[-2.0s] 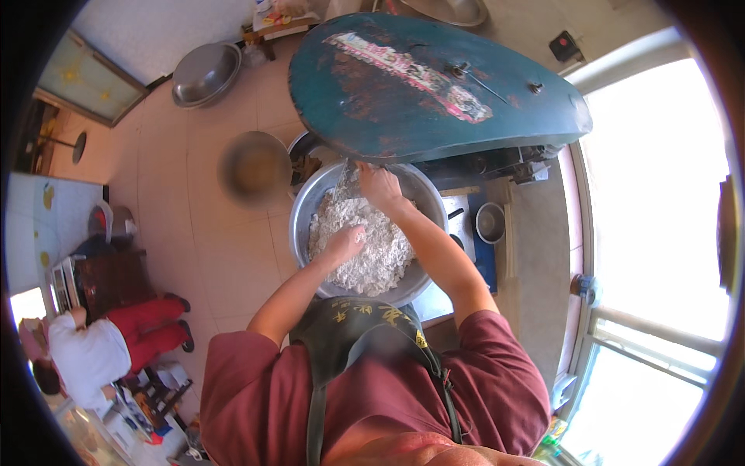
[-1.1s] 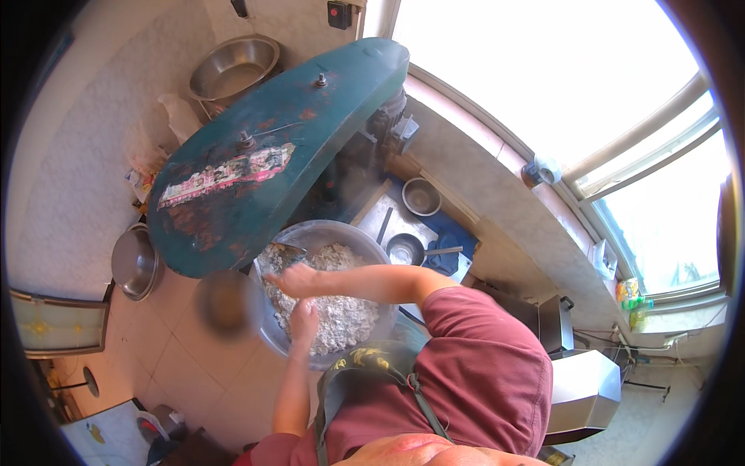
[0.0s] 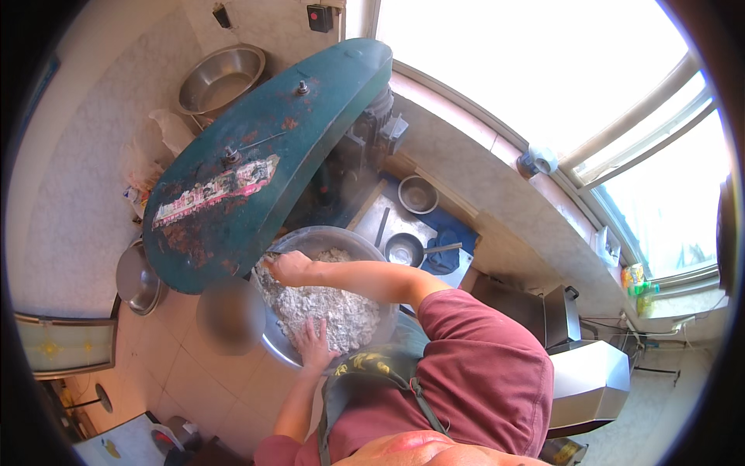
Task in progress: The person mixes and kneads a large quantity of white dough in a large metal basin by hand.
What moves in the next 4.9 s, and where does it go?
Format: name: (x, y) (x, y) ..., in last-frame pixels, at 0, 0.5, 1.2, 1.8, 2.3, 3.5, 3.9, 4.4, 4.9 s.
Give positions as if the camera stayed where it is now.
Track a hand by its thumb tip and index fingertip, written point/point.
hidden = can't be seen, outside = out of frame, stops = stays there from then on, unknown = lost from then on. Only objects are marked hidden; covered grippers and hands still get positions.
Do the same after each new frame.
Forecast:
short wooden stick: (268, 263) (269, 261) (273, 260) (270, 263) (284, 261) (282, 277) (279, 264) (287, 264) (291, 287)
left hand: (337, 352)/(322, 320) (320, 335)/(316, 312) (323, 316)/(300, 299) (319, 306)/(313, 297) (287, 283)/(276, 267) (305, 305)/(302, 294) (287, 296)/(284, 292) (337, 334)/(325, 301) (329, 318)/(308, 304)
right hand: (274, 272)/(274, 268) (280, 271)/(270, 260) (282, 267)/(273, 260) (280, 271)/(268, 261) (291, 265)/(286, 258) (285, 280)/(280, 275) (289, 266)/(284, 260) (291, 270)/(287, 264) (302, 287)/(299, 282)

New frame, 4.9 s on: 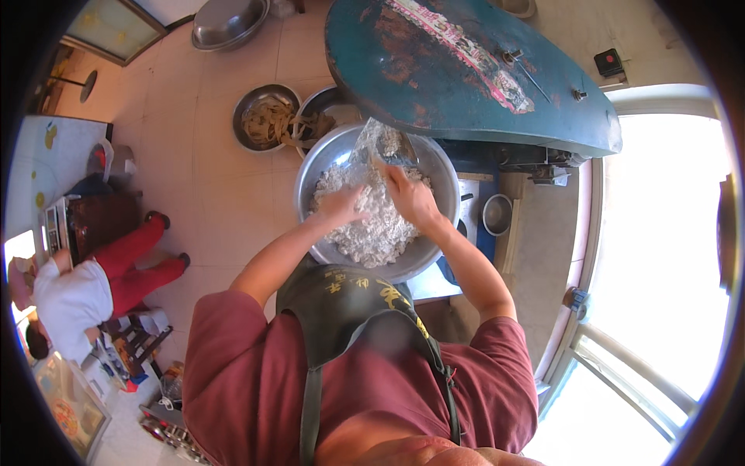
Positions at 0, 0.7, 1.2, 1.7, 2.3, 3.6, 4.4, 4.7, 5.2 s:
short wooden stick: (382, 168) (403, 153) (387, 133) (394, 143) (401, 159) (391, 206) (412, 226) (409, 228) (412, 232)
left hand: (365, 217)/(362, 189) (367, 220)/(357, 191) (369, 208)/(366, 201) (368, 204)/(367, 196) (378, 149)/(388, 130) (361, 179)/(358, 154) (377, 223)/(383, 196) (358, 212)/(369, 188) (355, 189)/(351, 168)
right hand: (391, 179)/(391, 172) (405, 162)/(407, 154) (384, 144)/(384, 131) (394, 153)/(394, 140) (401, 166)/(401, 155) (387, 208)/(386, 207) (417, 239)/(423, 236) (414, 244)/(420, 244) (411, 249)/(417, 249)

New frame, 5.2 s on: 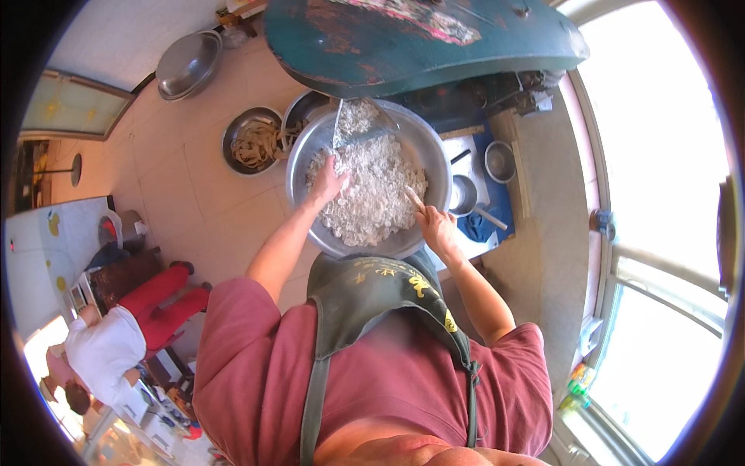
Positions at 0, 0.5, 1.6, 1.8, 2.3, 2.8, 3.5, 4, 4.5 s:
short wooden stick: (416, 199) (362, 115) (362, 111) (354, 123) (377, 118) (364, 121) (362, 122) (360, 112) (378, 114)
left hand: (349, 175)/(340, 157) (345, 191)/(348, 182) (360, 195)/(359, 194) (367, 192)/(364, 197) (362, 124)/(363, 107) (367, 230)/(368, 194) (362, 195)/(363, 181) (373, 190)/(371, 185) (367, 128)/(368, 114)
right hand: (419, 215)/(426, 214) (361, 119)/(363, 115) (366, 121)/(359, 105) (361, 131)/(353, 114) (383, 126)/(380, 117) (367, 129)/(364, 117) (360, 127)/(354, 113) (362, 118)/(358, 105) (381, 119)/(380, 110)

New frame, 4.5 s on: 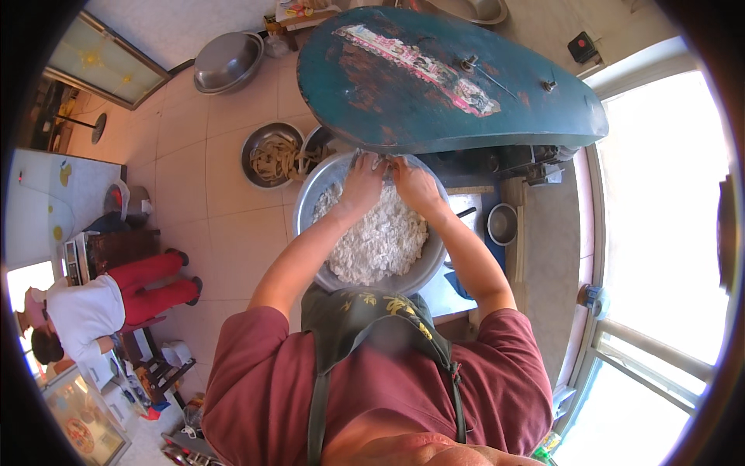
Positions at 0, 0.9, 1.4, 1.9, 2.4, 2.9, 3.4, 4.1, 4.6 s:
short wooden stick: (395, 164) (371, 180) (386, 156) (372, 163) (367, 166) (391, 174) (374, 168) (373, 169) (374, 161)
left hand: (382, 175)/(385, 163) (371, 238)/(368, 207) (371, 222)/(380, 211) (370, 234)/(369, 226) (384, 230)/(378, 223) (376, 180)/(381, 160) (359, 223)/(345, 198) (363, 235)/(372, 221) (369, 231)/(368, 216)
right hand: (397, 170)/(397, 160) (376, 190)/(374, 169) (390, 169)/(389, 152) (378, 180)/(374, 152) (375, 179)/(371, 164) (393, 183)/(393, 171) (381, 183)/(376, 162) (375, 179)/(372, 160) (378, 171)/(373, 151)

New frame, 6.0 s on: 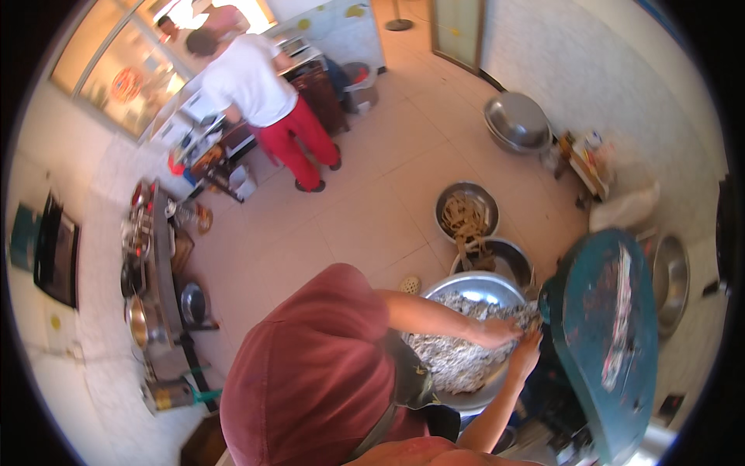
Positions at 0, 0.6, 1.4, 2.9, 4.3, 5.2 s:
short wooden stick: (534, 327) (528, 326) (535, 324) (522, 319) (529, 320) (528, 327)
left hand: (507, 341)/(518, 338) (455, 313)/(459, 299) (453, 350)/(457, 332) (475, 337)/(485, 334) (473, 346)/(480, 339) (506, 323)/(524, 318)
right hand: (525, 333)/(533, 329) (526, 334)/(530, 327) (530, 333)/(534, 328) (523, 319)/(527, 315) (519, 330)/(530, 321) (524, 332)/(530, 326)

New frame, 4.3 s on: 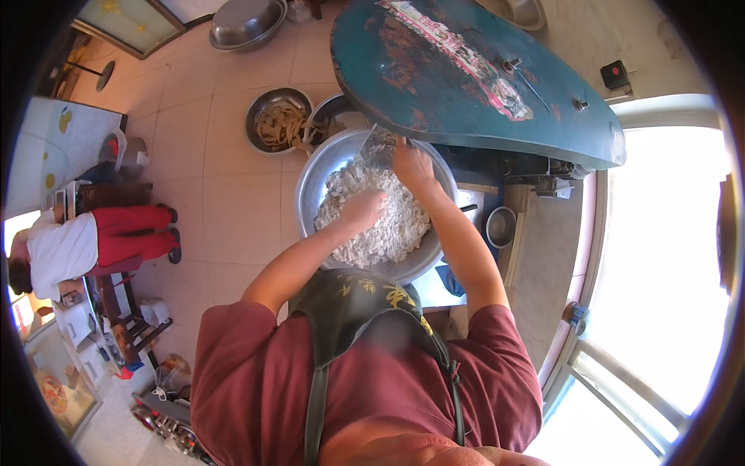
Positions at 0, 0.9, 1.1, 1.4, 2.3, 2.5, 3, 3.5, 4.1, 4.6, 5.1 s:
short wooden stick: (399, 142) (403, 149) (392, 159) (385, 155) (387, 164) (394, 146) (405, 159) (385, 141) (369, 167) (407, 152) (393, 156)
left hand: (383, 210)/(382, 198) (383, 166)/(390, 147) (377, 171)/(380, 152) (370, 189)/(377, 179) (366, 238)/(374, 210) (367, 228)/(373, 208) (370, 208)/(378, 198) (377, 214)/(378, 206) (375, 212)/(370, 211) (394, 162)/(398, 145) (363, 173)/(374, 155)
right hand: (400, 158)/(402, 141) (404, 157)/(404, 147) (398, 166)/(397, 159) (392, 155)/(391, 147) (395, 172)/(395, 155) (395, 158)/(395, 139) (402, 165)/(402, 141) (385, 159)/(385, 134) (380, 179)/(375, 153) (411, 167)/(412, 150) (393, 171)/(392, 151)

